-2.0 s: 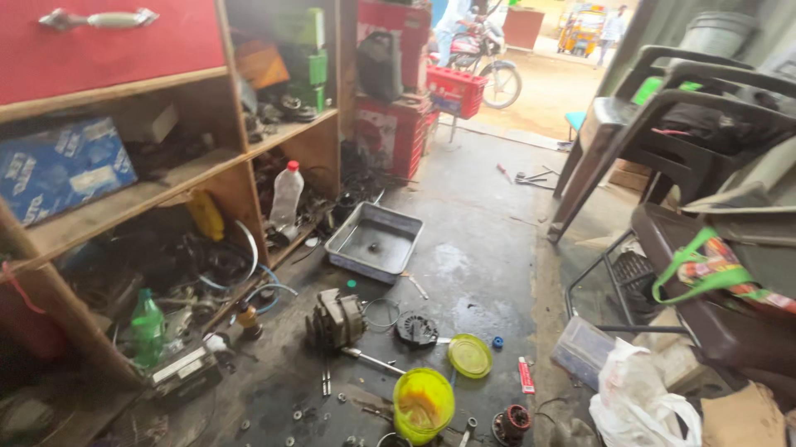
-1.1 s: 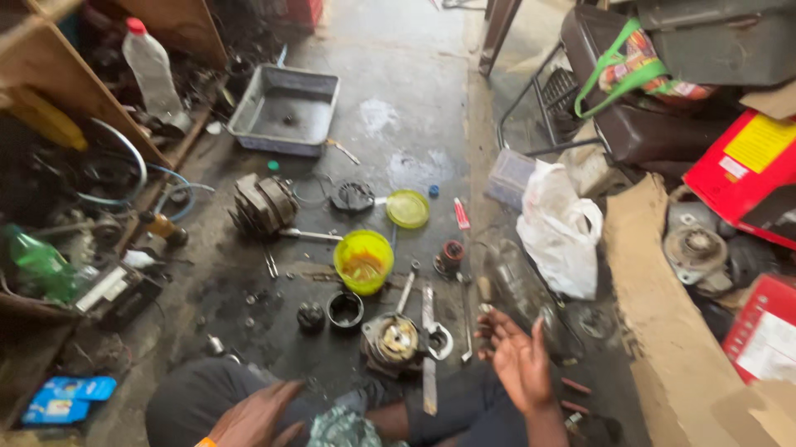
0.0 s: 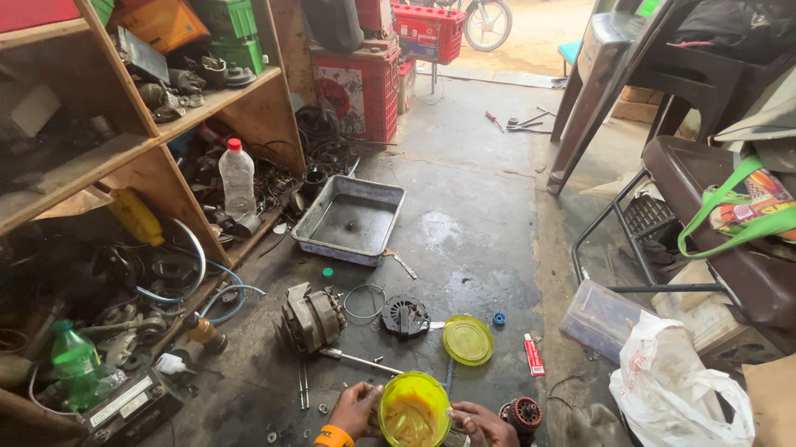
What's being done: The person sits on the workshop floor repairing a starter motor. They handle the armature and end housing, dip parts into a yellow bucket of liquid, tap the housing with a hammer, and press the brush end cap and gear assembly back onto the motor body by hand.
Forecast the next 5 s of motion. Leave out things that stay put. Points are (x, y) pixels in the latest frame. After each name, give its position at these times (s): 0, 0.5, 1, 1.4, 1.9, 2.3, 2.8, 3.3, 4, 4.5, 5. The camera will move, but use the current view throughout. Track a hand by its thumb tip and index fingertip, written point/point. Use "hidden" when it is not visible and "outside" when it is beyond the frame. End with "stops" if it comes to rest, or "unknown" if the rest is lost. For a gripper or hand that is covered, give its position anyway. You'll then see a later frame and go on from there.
right hand: (465, 414)/(452, 409) (443, 439)/(442, 406) (451, 428)/(444, 400) (492, 393)/(439, 413) (498, 392)/(449, 404) (482, 400)/(458, 410) (459, 420)/(454, 400) (464, 437)/(454, 401) outside/(459, 443) outside/(467, 426) (489, 444)/(465, 404)

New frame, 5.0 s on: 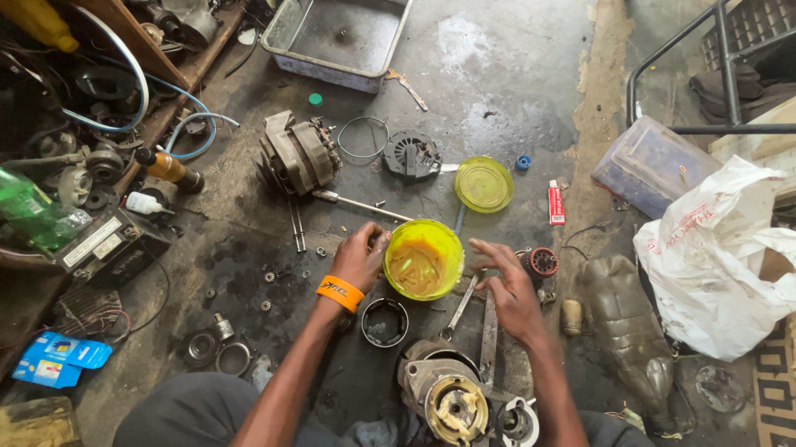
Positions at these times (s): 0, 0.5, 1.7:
right hand: (492, 281)/(471, 244) (478, 301)/(462, 257) (487, 288)/(463, 254)

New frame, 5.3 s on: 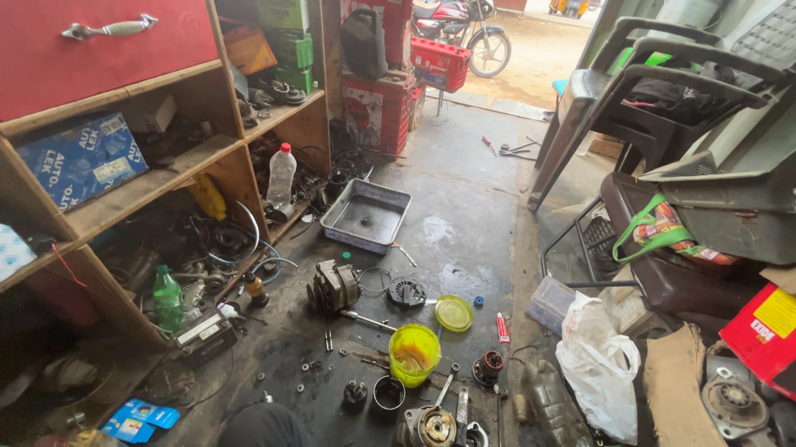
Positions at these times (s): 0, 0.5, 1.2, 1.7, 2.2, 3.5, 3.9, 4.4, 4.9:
small metal planet gear: (300, 387) (300, 387) (300, 387) (300, 387) (300, 387) outside (465, 444) stops

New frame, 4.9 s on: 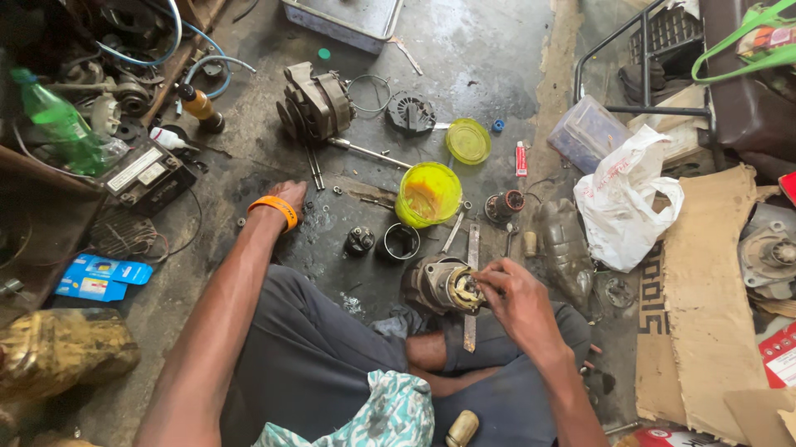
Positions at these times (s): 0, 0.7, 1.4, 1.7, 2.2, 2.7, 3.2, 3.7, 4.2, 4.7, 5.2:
small metal planet gear: hidden (470, 347) (474, 283) (475, 283) (475, 288) (472, 285) (473, 290) stops
left hand: (307, 208)/(308, 185) (462, 341)/(461, 325) (418, 283)/(418, 279) (418, 285)/(418, 281) (419, 285)/(419, 282) (420, 287)/(420, 284) (421, 287)/(422, 284) (420, 285)/(421, 283) (240, 169)/(234, 163) (294, 206)/(295, 193) (452, 288)/(455, 271)
right hand: (482, 286)/(476, 271) (477, 357)/(476, 336) (486, 297)/(478, 287) (492, 298)/(478, 288) (489, 305)/(478, 287) (484, 304)/(475, 286) (484, 305)/(477, 291) (486, 299)/(480, 286) (528, 324)/(522, 309) (511, 377)/(505, 364) (488, 378)/(481, 369)

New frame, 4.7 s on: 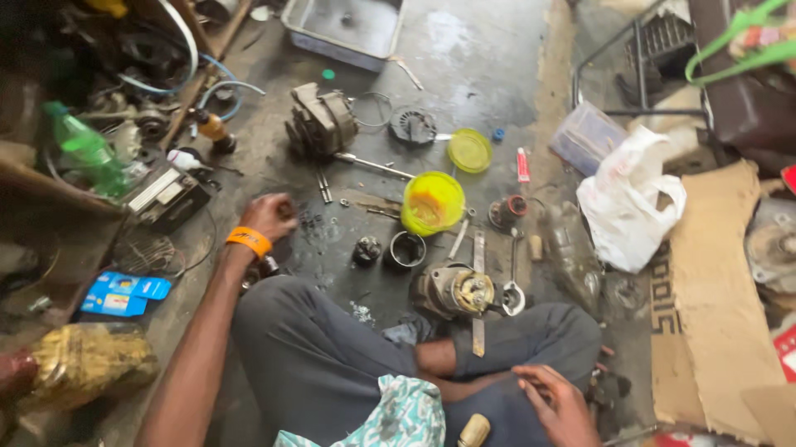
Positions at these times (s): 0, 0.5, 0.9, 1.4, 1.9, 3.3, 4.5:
small metal planet gear: hidden (459, 284) (443, 281) (442, 281) (445, 283) (435, 283) (442, 283)
left hand: (304, 219)/(304, 207) (460, 293)/(461, 276) (443, 291)/(442, 273) (443, 292)/(444, 262) (447, 294)/(446, 286) (435, 284)/(432, 275) (441, 293)/(438, 279)
right hand: (524, 382)/(517, 370) (500, 385)/(493, 376) (494, 381)/(484, 375) (494, 378)/(483, 373) (496, 377)/(483, 372) (498, 379)/(487, 373) (500, 380)/(489, 375)

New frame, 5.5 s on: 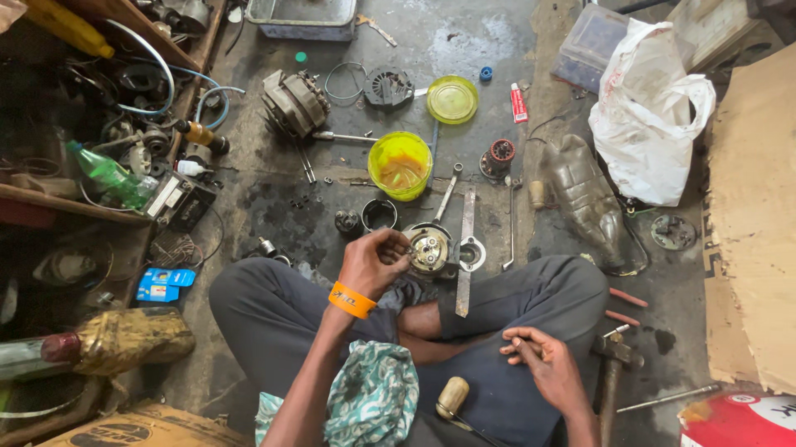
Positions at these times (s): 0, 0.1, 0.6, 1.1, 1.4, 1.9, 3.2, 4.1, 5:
teal and white patterned cloth: (371, 392) (371, 392) (371, 392) (371, 392) (371, 392) (371, 392) (397, 370) (404, 377) (385, 373)
small metal planet gear: (412, 251) (413, 251) (417, 246) (417, 243) (425, 246) (440, 240) (434, 245) (434, 245) hidden
left hand: (408, 257)/(405, 244) (409, 254)/(408, 242) (411, 248)/(413, 241) (414, 240)/(411, 231) (426, 246)/(415, 231) (437, 241)/(432, 227) (445, 323)/(432, 314) (444, 342)/(442, 330) (362, 131)/(355, 121)

